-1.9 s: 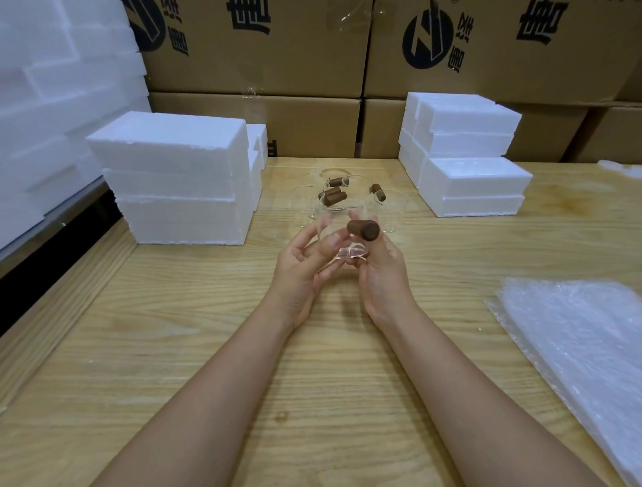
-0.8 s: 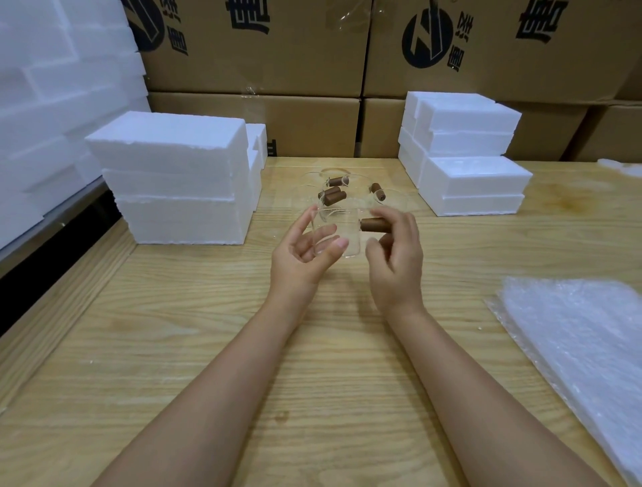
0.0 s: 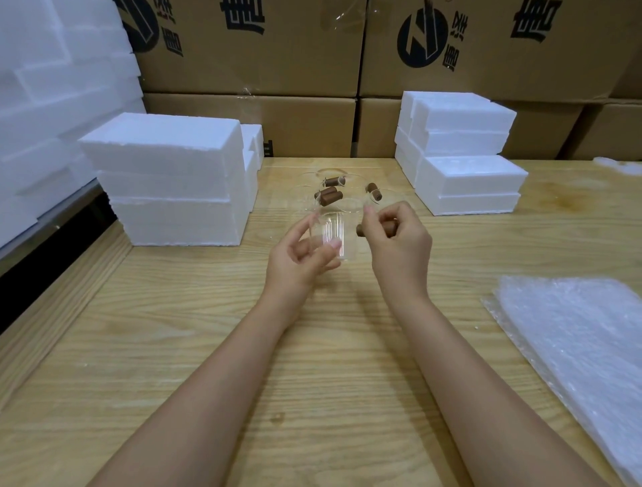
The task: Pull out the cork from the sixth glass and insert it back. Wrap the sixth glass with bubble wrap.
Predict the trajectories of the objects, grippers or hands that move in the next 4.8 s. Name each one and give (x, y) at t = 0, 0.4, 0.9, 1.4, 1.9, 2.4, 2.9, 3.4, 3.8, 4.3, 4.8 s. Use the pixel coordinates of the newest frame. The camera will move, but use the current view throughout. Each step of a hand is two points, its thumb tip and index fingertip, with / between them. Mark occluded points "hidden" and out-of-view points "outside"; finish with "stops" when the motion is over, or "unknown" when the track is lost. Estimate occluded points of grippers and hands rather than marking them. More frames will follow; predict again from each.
glass cup with wooden handle: (335, 234) (323, 239) (327, 229) (338, 241) (332, 240) (341, 257) (335, 257) (316, 250) stops
bubble wrap bag: (583, 349) (583, 349) (583, 349) (583, 349) (583, 349) (583, 349) (583, 349) (548, 332) (562, 254) (386, 271) (382, 283)
left hand: (343, 245)/(320, 213) (311, 230)/(335, 231) (326, 239)/(303, 198) (357, 266)/(328, 208) (349, 267)/(319, 216) (360, 278)/(326, 237) (350, 278)/(319, 238) (332, 265)/(282, 217) (333, 243)/(333, 236) (365, 256)/(373, 272) (371, 252)/(358, 282)
right hand: (366, 206)/(372, 228) (332, 216)/(328, 209) (373, 207)/(348, 215) (394, 219)/(378, 241) (390, 213)/(370, 235) (392, 228)/(383, 256) (433, 241)/(451, 256) (535, 293)/(551, 304) (526, 183)/(530, 192) (386, 291)/(395, 280) (382, 278)/(385, 280)

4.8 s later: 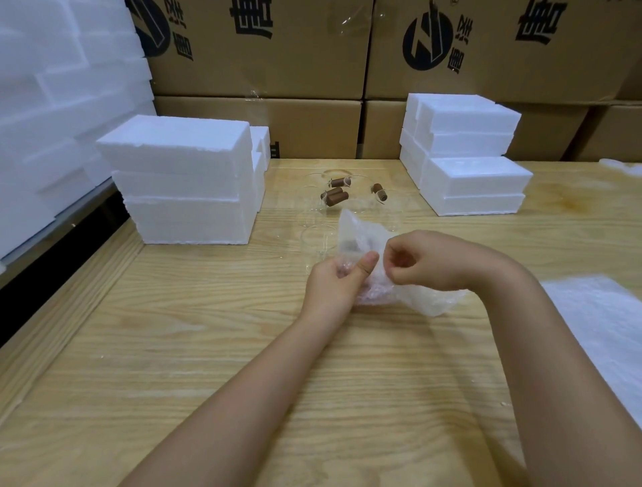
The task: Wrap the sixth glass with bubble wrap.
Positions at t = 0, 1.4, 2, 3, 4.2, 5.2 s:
glass cup with wooden handle: (321, 247) (321, 247) (321, 247) (345, 228) (344, 236) (329, 244)
bubble wrap bag: (391, 273) (425, 277) (425, 302) (358, 250) (365, 220) (351, 223)
left hand: (377, 251)/(364, 280) (381, 273)/(361, 224) (373, 276)/(376, 283) (317, 217)/(314, 215) (328, 229)/(332, 216) (338, 234)/(339, 225)
right hand: (388, 275)/(391, 278) (443, 230)/(424, 244) (356, 246)/(354, 231) (375, 215)/(373, 218) (383, 213)/(376, 210) (397, 210)/(396, 185)

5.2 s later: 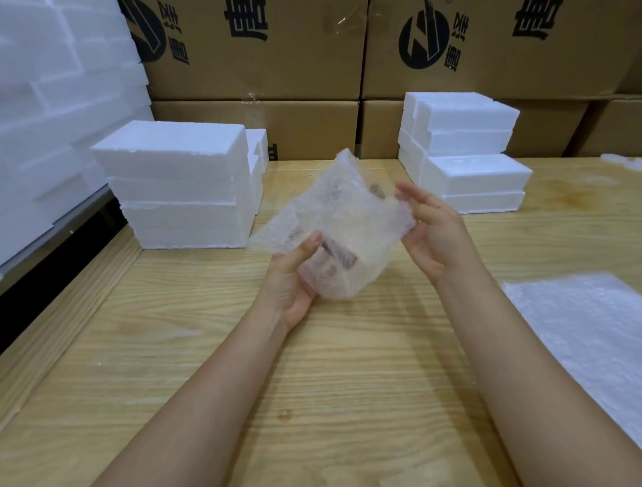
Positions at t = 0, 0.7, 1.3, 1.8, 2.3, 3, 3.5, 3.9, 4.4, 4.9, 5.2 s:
glass cup with wooden handle: (326, 246) (352, 250) (351, 247) (349, 273) (349, 279) (346, 276) (343, 275) (365, 272) (336, 253) (335, 254) (324, 248)
bubble wrap bag: (339, 228) (371, 215) (374, 210) (359, 249) (352, 273) (349, 275) (345, 273) (365, 270) (340, 251) (338, 252) (327, 245)
left hand: (334, 237)/(336, 227) (350, 243)/(354, 233) (335, 234)/(326, 218) (334, 250)/(343, 253) (341, 251)/(359, 242) (341, 268)/(343, 232) (327, 266)/(345, 237) (374, 304)/(375, 238) (352, 269)/(321, 233) (348, 279)/(318, 235) (337, 270)/(303, 227)
right hand: (395, 210)/(393, 185) (404, 187)/(403, 186) (388, 206)/(385, 207) (369, 212)/(375, 241) (365, 261)/(349, 249) (355, 265)/(334, 238) (339, 277)/(339, 240) (370, 271)/(360, 255) (377, 245)/(367, 234) (373, 246)/(369, 233) (419, 218)/(449, 201)

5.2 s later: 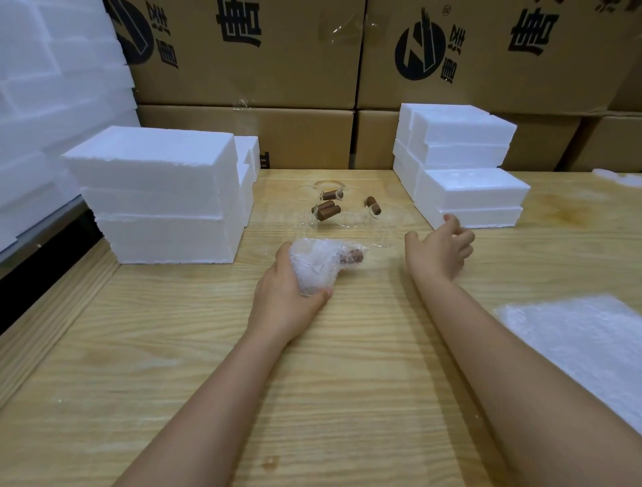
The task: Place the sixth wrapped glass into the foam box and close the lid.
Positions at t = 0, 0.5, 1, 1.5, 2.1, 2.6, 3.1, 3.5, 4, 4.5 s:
glass cup with wooden handle: (317, 265) (317, 262) (317, 263) (291, 257) (291, 257) (287, 263) stops
bubble wrap bag: (320, 264) (321, 257) (321, 260) (293, 256) (293, 258) (287, 266) stops
white foam box half: (473, 189) (473, 189) (477, 189) (474, 216) (469, 248) (472, 240) (362, 287) (345, 325) (359, 347) (359, 346)
white foam box half: (476, 217) (476, 217) (474, 215) (469, 247) (444, 282) (461, 291) stops
left hand: (330, 288)/(294, 242) (332, 284)/(294, 236) (330, 285)/(294, 241) (303, 272)/(247, 227) (307, 266)/(252, 226) (330, 278)/(326, 233) (251, 228)/(259, 211) (276, 282)/(286, 272) (296, 300)/(303, 302) (274, 270)/(246, 233)
right hand: (415, 233)/(446, 216) (443, 224)/(479, 213) (456, 226)/(466, 215) (448, 250)/(458, 245) (395, 266)/(410, 256) (449, 255)/(453, 238) (352, 294)/(349, 284) (412, 245)/(401, 241) (385, 289)/(381, 290) (339, 240)/(326, 213)

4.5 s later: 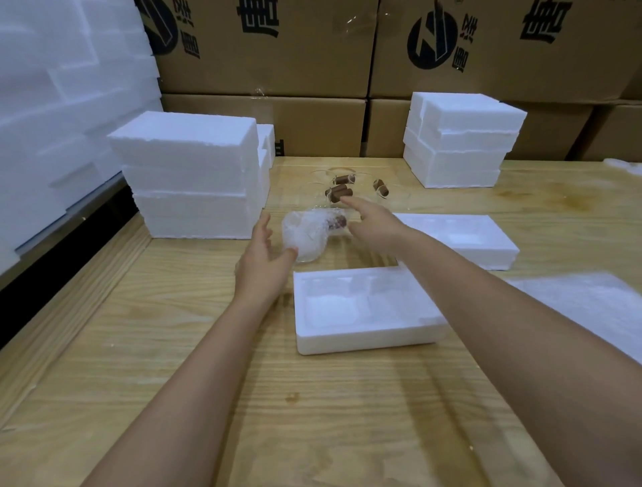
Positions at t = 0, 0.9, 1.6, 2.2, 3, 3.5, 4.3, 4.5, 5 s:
glass cup with wooden handle: (306, 236) (337, 254) (344, 284) (345, 263) (345, 263) (345, 263) hidden hidden hidden
bubble wrap bag: (309, 234) (342, 254) (348, 284) (350, 262) (350, 262) (350, 262) hidden hidden hidden
white foam box half: (367, 308) (367, 308) (367, 308) (368, 289) (373, 282) stops
white foam box half: (456, 240) (456, 240) (456, 240) (458, 237) (431, 124) (382, 202) (375, 244) stops
left hand: (291, 244)/(266, 211) (322, 266)/(320, 239) (327, 310)/(316, 278) (325, 314)/(329, 214) (334, 234)/(300, 189) (324, 221)/(315, 187) (325, 257)/(316, 221) (322, 262)/(316, 223) (317, 254)/(309, 203)
right hand: (351, 219)/(340, 195) (381, 255)/(385, 251) (379, 288)/(383, 277) (413, 239)/(415, 230) (465, 133)/(473, 119) (429, 216)/(420, 172) (412, 224)/(409, 220) (409, 228)/(411, 221) (422, 247)/(415, 205)

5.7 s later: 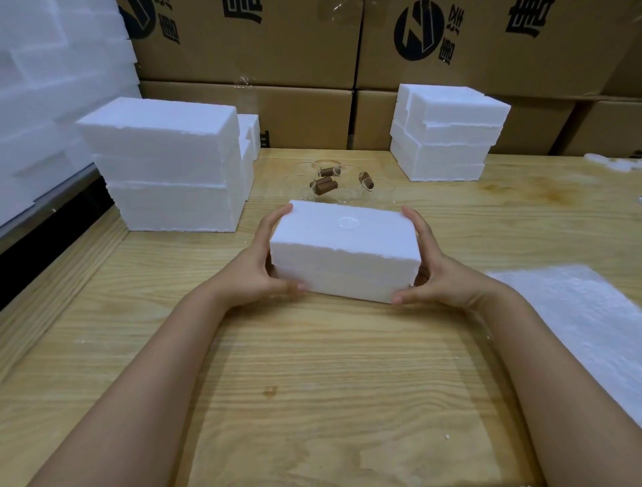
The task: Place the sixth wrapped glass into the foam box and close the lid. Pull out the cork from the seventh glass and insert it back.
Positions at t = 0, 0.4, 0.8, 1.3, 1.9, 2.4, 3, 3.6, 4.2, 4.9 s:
white foam box half: (345, 286) (345, 267) (345, 258) (340, 283) (269, 288) (146, 274) (157, 259) stops
white foam box half: (346, 238) (349, 229) (352, 219) (342, 239) (270, 243) (140, 230) (152, 218) stops
glass cup with wooden handle: (372, 194) (372, 194) (372, 194) (372, 194) (372, 194) (372, 194) (372, 194) (372, 194) (387, 212) (323, 245)
left hand: (307, 291)/(296, 207) (303, 268)/(291, 199) (290, 225)/(298, 202) (284, 245)/(288, 208) (184, 202)/(203, 215) (41, 212)/(28, 230) (71, 198)/(55, 203) (300, 253)/(304, 244) (299, 255)/(303, 244) (334, 275)/(310, 225)
right hand: (391, 307)/(400, 209) (392, 272)/(394, 210) (395, 257)/(386, 221) (384, 295)/(393, 206) (313, 278)/(337, 206) (179, 257)/(228, 199) (206, 244)/(243, 210) (370, 214)/(383, 182) (380, 220)/(377, 214) (328, 249)/(327, 250)

